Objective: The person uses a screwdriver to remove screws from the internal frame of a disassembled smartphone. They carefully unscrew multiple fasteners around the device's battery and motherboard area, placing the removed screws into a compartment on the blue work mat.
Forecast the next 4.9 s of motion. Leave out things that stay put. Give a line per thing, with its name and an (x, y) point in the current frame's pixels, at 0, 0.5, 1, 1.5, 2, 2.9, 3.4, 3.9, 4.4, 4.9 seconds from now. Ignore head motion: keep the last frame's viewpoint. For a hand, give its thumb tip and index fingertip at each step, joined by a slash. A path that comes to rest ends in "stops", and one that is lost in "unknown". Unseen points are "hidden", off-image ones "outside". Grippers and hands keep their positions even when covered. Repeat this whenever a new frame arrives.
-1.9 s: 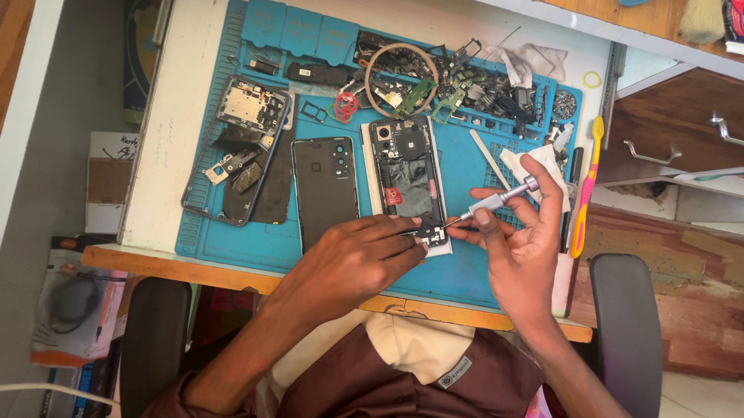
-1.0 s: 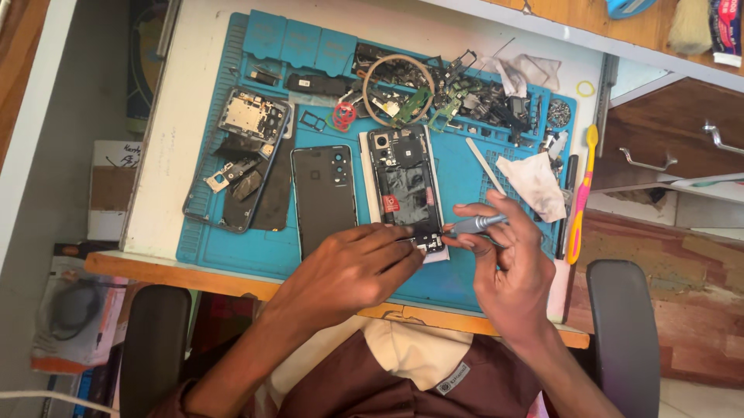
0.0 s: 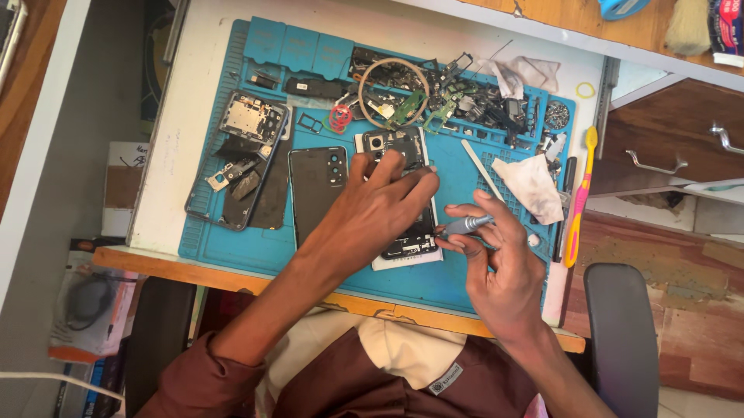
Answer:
silver precision screwdriver: (465, 225) (462, 223) (461, 224) (463, 221) (458, 226) (442, 236) (451, 231) (450, 231) (472, 218) (470, 220)
left hand: (409, 206)/(425, 181) (408, 214)/(423, 197) (407, 199)/(421, 180) (418, 206)/(420, 198) (403, 225)/(410, 208) (380, 237)/(411, 204) (378, 236)/(404, 209) (382, 233)/(402, 212) (386, 242)/(401, 223) (393, 247)/(406, 226)
right hand: (464, 232)/(480, 192) (459, 230)/(478, 188) (460, 230)/(478, 191) (457, 231)/(477, 188) (462, 236)/(472, 192) (462, 241)/(447, 223) (473, 237)/(457, 209) (459, 238)/(455, 206) (452, 237)/(501, 180) (453, 236)/(515, 180)

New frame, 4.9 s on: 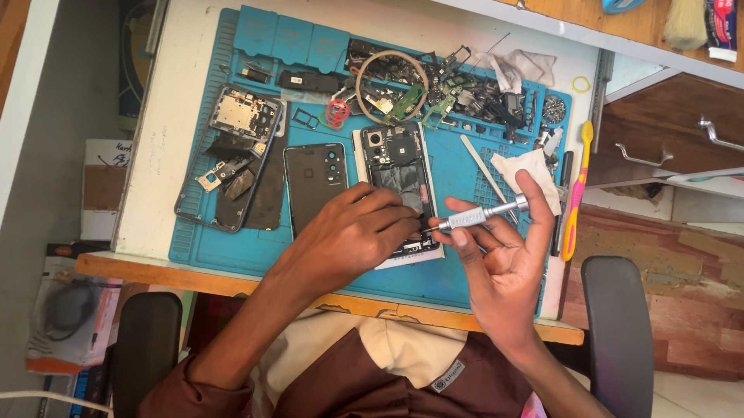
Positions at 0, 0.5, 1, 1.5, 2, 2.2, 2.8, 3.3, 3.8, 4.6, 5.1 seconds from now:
right hand: (459, 233)/(521, 175) (462, 234)/(522, 174) (465, 233)/(499, 174) (467, 231)/(506, 174) (465, 233)/(509, 171) (466, 234)/(510, 172) (460, 235)/(511, 173) (459, 241)/(506, 182) stops

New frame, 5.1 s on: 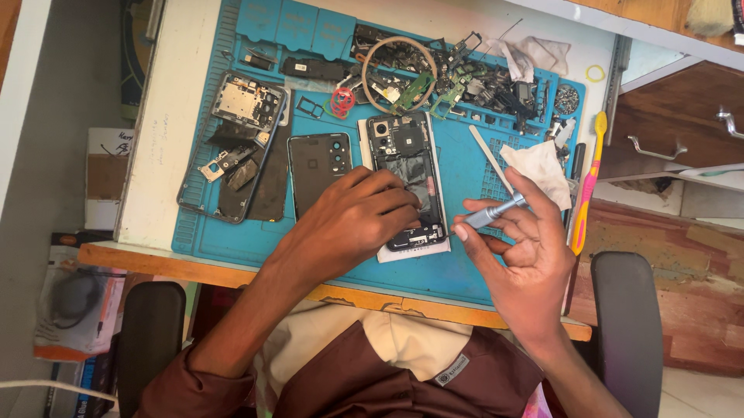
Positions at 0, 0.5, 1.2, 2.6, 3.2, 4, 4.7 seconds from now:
silver precision screwdriver: (488, 215) (464, 237) (465, 229) (456, 236) (460, 233) (465, 234) (487, 213)
right hand: (464, 232)/(511, 170) (477, 246)/(458, 223) (485, 233)/(470, 204) (488, 242)/(461, 219) (486, 243)/(460, 216) (471, 241)/(476, 211) (471, 230)/(537, 172)

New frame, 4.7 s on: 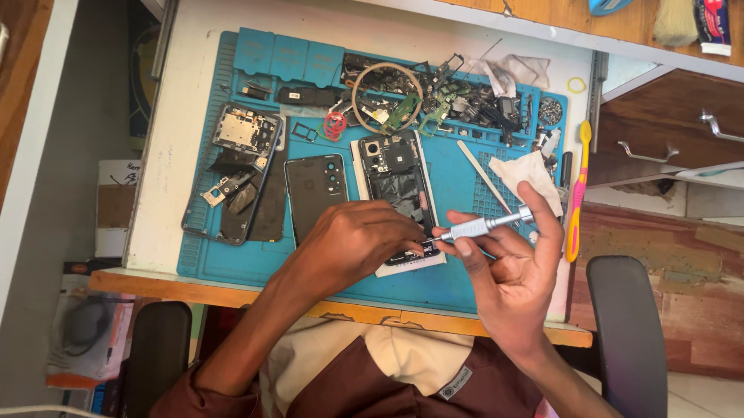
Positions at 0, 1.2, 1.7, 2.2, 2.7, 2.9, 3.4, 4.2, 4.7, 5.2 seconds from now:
silver precision screwdriver: (478, 226) (483, 213) (466, 219) (466, 218) (470, 221) (458, 230) (439, 241) (442, 241) (436, 241) (434, 247)
left hand: (407, 249)/(414, 243) (401, 242)/(406, 234) (398, 242)/(406, 234) (402, 241)/(405, 234) (400, 242)/(405, 233) (399, 241)/(405, 232) (397, 242)/(404, 232) (398, 242)/(403, 233) (389, 243)/(402, 228) (390, 244)/(403, 230)
right hand: (463, 243)/(522, 185) (477, 222)/(510, 174) (459, 226)/(494, 176) (458, 230)/(495, 178) (456, 234)/(500, 181) (451, 243)/(480, 195) (438, 258)/(444, 219) (438, 255)/(455, 226) (446, 254)/(448, 229) (430, 254)/(437, 229)

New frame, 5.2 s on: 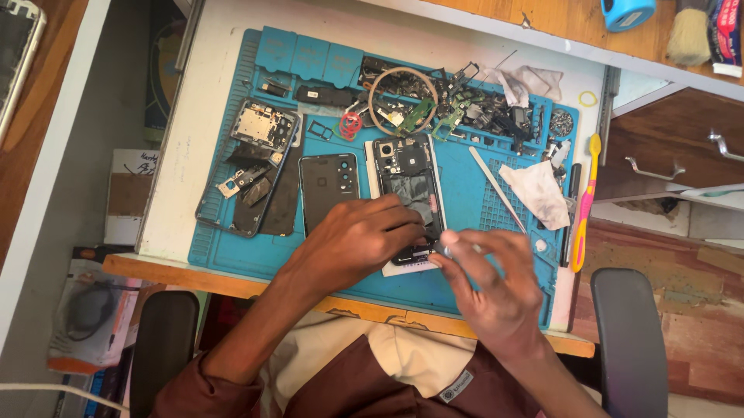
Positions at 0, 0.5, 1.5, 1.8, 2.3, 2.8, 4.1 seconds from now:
silver precision screwdriver: (445, 248) (445, 245) (489, 234) (493, 238) (474, 249) (473, 241) (477, 239)
left hand: (401, 244)/(415, 231) (410, 223)/(414, 212) (424, 249)/(430, 239) (420, 247)/(426, 239) (398, 259)/(409, 253) (407, 257)/(411, 245) (396, 251)/(407, 243)
right hand: (440, 255)/(450, 230) (445, 255)/(456, 226) (475, 248)/(535, 200) (481, 252)/(545, 209) (459, 265)/(529, 219) (460, 258)/(530, 207) (465, 256)/(531, 199)

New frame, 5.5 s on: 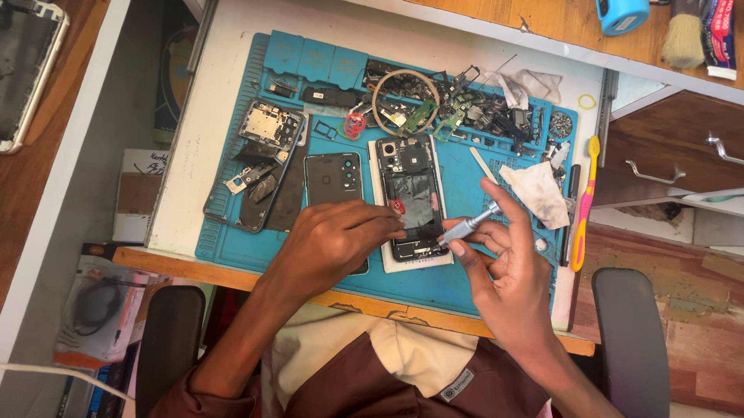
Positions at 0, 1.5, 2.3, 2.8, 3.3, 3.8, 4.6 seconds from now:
silver precision screwdriver: (465, 228) (466, 226) (466, 227) (443, 241) (446, 240) (443, 241) (446, 252)
left hand: (389, 238)/(395, 226) (377, 239)/(388, 226) (375, 238)/(386, 225) (375, 239)/(388, 226) (372, 240)/(385, 225) (368, 239)/(385, 225) (376, 242)/(388, 228)
right hand: (455, 246)/(488, 183) (460, 242)/(487, 180) (460, 242)/(481, 186) (473, 248)/(444, 217) (441, 258)/(451, 207) (457, 252)/(444, 222) (438, 260)/(416, 247)

